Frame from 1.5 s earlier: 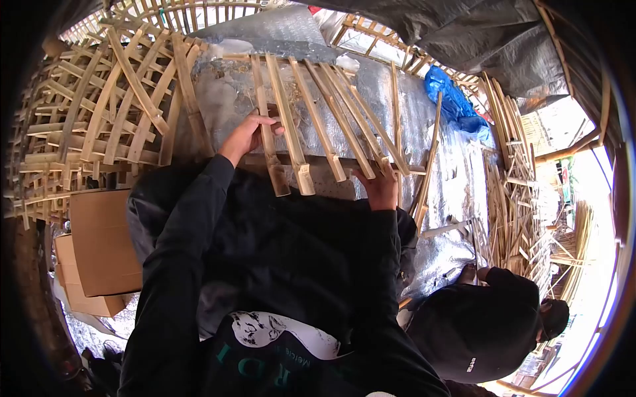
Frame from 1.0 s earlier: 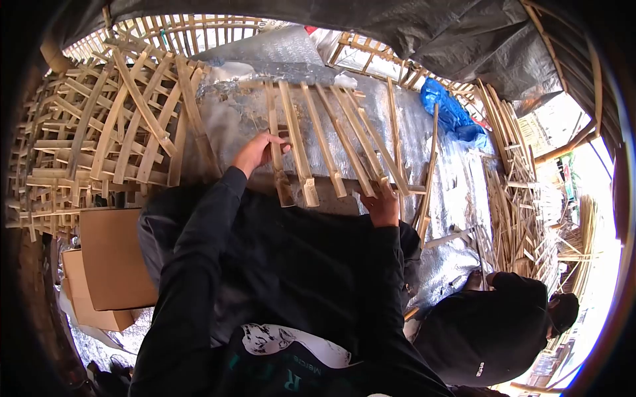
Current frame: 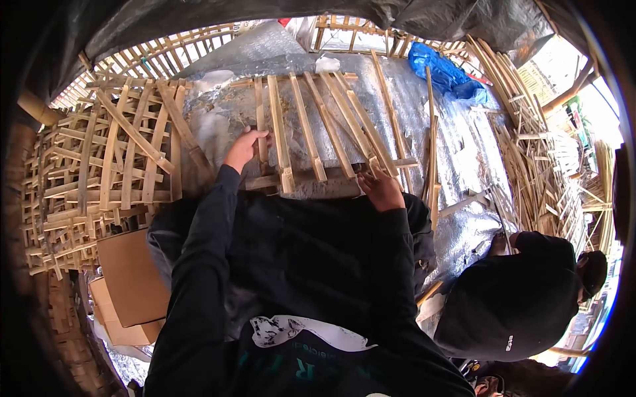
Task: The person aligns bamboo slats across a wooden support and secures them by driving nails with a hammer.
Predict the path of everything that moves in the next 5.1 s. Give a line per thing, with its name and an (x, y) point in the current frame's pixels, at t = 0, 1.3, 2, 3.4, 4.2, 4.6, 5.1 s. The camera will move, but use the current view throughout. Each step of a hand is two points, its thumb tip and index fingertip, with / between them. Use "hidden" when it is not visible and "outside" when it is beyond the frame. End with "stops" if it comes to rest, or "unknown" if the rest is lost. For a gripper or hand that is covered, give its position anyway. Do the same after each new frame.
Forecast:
bamboo slat panel: (316, 127) (306, 128) (305, 127) (319, 129) (328, 121) stops
dark bamboo crosspiece strip: (333, 173) (323, 173) (324, 174) (335, 173) (346, 177) (348, 177) (354, 172)
left hand: (265, 129)/(264, 127) (252, 165)/(253, 165) (246, 162)/(249, 162) (263, 159)/(266, 159) (278, 150)/(271, 155) stops
right hand: (376, 167)/(370, 166) (370, 156)/(374, 143) (271, 196)/(262, 187) (394, 141)/(398, 134) (393, 151)/(391, 147) (395, 155)/(395, 149) (312, 167)/(312, 157)

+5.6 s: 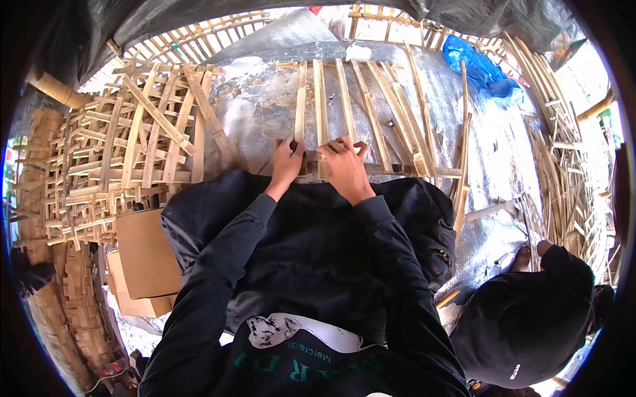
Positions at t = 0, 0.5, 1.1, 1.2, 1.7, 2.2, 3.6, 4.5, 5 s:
dark bamboo crosspiece strip: (380, 169) (375, 167) (374, 168) (375, 168) (374, 168) (368, 153) stops
gray concrete block: (352, 178) (352, 178) (352, 178) (352, 178) (352, 178) (352, 178) (341, 182) (336, 174) (334, 164)
left hand: (303, 141)/(296, 145) (303, 141)/(297, 146) (302, 139)/(294, 148) (302, 140)/(295, 149) (302, 138)/(294, 149) (286, 143)/(288, 152) (309, 198)/(286, 159) (308, 191)/(286, 145) (302, 179)/(286, 133)
right hand: (332, 166)/(322, 152) (409, 153)/(419, 143) (403, 149)/(408, 147) (406, 149)/(410, 148) (401, 157)/(410, 146) (406, 155)/(417, 139) (374, 192)/(383, 187) (365, 179)/(376, 163) (362, 171)/(373, 159)

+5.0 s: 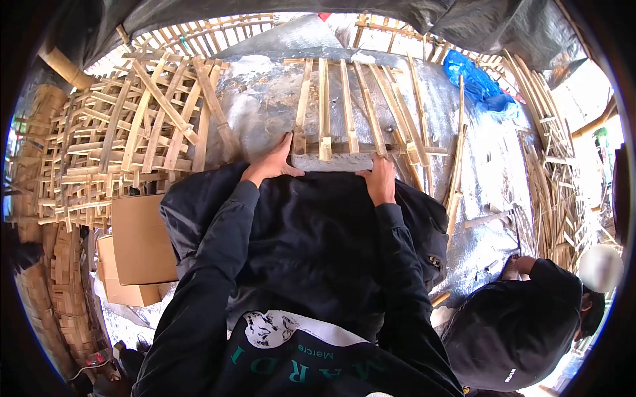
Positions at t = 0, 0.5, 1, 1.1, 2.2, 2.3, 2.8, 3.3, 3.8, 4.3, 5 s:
bamboo slat panel: (354, 106) (354, 106) (354, 106) (354, 106) (350, 111) (349, 112) (350, 112) (350, 111) (350, 111) (356, 109) (337, 107)
left hand: (302, 175)/(289, 130) (301, 166)/(289, 130) (297, 158)/(288, 142) (297, 157)/(287, 143) (286, 122)/(287, 130) (291, 125)/(290, 128) (291, 126)/(289, 125) (292, 126)/(291, 131) (296, 129)/(292, 135) (300, 132)/(294, 133) (291, 124)/(283, 128)
right hand: (361, 171)/(372, 160) (361, 180)/(374, 161) (404, 173)/(404, 174) (430, 165)/(431, 164) (409, 125)/(412, 131) (406, 129)/(409, 135) (408, 130)/(408, 134) (411, 133)/(410, 135) (413, 136)/(412, 138) (422, 136)/(422, 136) (398, 122)/(398, 125)

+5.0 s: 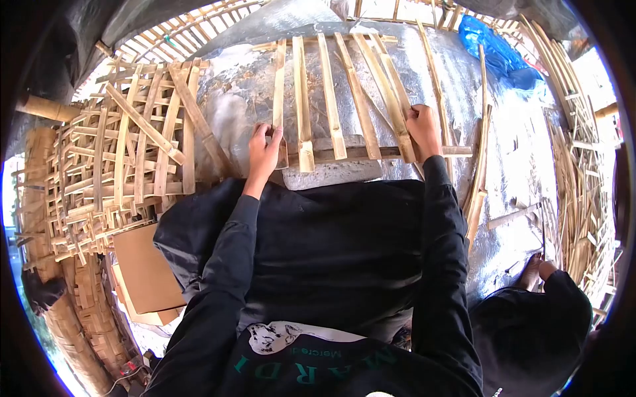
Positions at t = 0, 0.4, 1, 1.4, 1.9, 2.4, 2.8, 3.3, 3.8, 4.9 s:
gray concrete block: (332, 175) (332, 175) (332, 175) (334, 174) (315, 177) stops
left hand: (280, 128)/(272, 133) (273, 126)/(274, 129) (274, 169)/(274, 153) (304, 189)/(268, 138) (286, 185)/(258, 133) (271, 156)/(269, 133) (266, 136)/(271, 135) (267, 141)/(270, 140) (274, 143)/(277, 139) (231, 117)/(236, 123)
right hand: (411, 111)/(411, 114) (417, 111)/(416, 106) (452, 157)/(448, 151) (374, 174)/(388, 169) (353, 168)/(367, 172) (390, 155)/(389, 153) (388, 152)/(388, 151) (389, 150)/(391, 147) (390, 148)/(393, 145) (440, 104)/(435, 102)

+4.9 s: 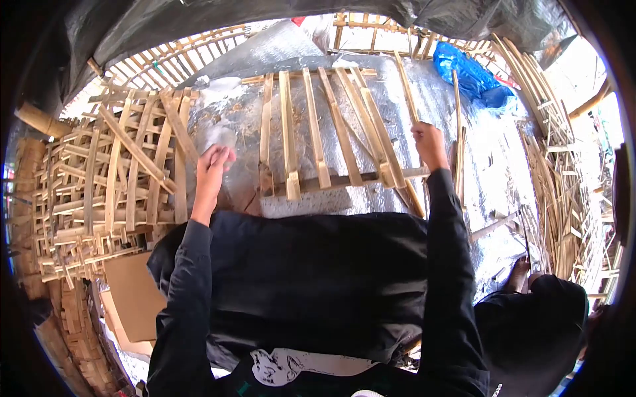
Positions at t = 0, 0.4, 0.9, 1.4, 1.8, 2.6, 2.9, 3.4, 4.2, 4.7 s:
wooden-handled hammer: (412, 198) (412, 198) (412, 198) (412, 198) (412, 198) (462, 209) (494, 177) (289, 211) (292, 203) (278, 212)
small metal nail: hidden hidden hidden (303, 212) (260, 173) (254, 167) (253, 170) (259, 181) stops
left hand: (226, 149)/(230, 155) (231, 141)/(236, 148) (277, 172)/(279, 168) (299, 211)/(297, 212) (256, 174)/(264, 155) (253, 162)/(254, 161) (255, 169)/(253, 166) (259, 184)/(249, 164) (263, 186)/(251, 170) (264, 188)/(251, 172)
right hand: (417, 132)/(413, 130) (400, 130)/(400, 129) (320, 162)/(317, 154) (307, 216)/(310, 208) (415, 190)/(423, 185) (485, 210)/(489, 207) (469, 200)/(468, 207) (312, 217)/(324, 222) (310, 215)/(323, 225) (306, 221)/(320, 229)

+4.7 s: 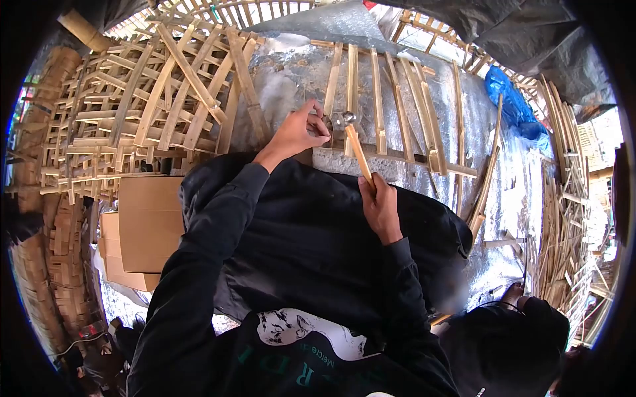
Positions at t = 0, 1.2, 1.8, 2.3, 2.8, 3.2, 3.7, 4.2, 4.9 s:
wooden-handled hammer: (360, 154) (347, 156) (356, 147) (348, 153) (344, 155) (348, 155) (349, 151) (347, 154) (351, 148)
left hand: (327, 138)/(320, 119) (326, 138)/(318, 118) (325, 139)/(318, 119) (325, 138)/(318, 120) (320, 135)/(317, 118) (317, 142)/(328, 123) (316, 168)/(326, 133) (332, 172)/(329, 124) (330, 176)/(328, 125)
right hand: (362, 178)/(371, 190) (355, 183)/(361, 182) (361, 177)/(367, 178) (356, 179)/(362, 180) (354, 182)/(360, 183) (358, 182)/(364, 183) (357, 179)/(365, 181) (351, 182)/(360, 187) (352, 179)/(360, 183)

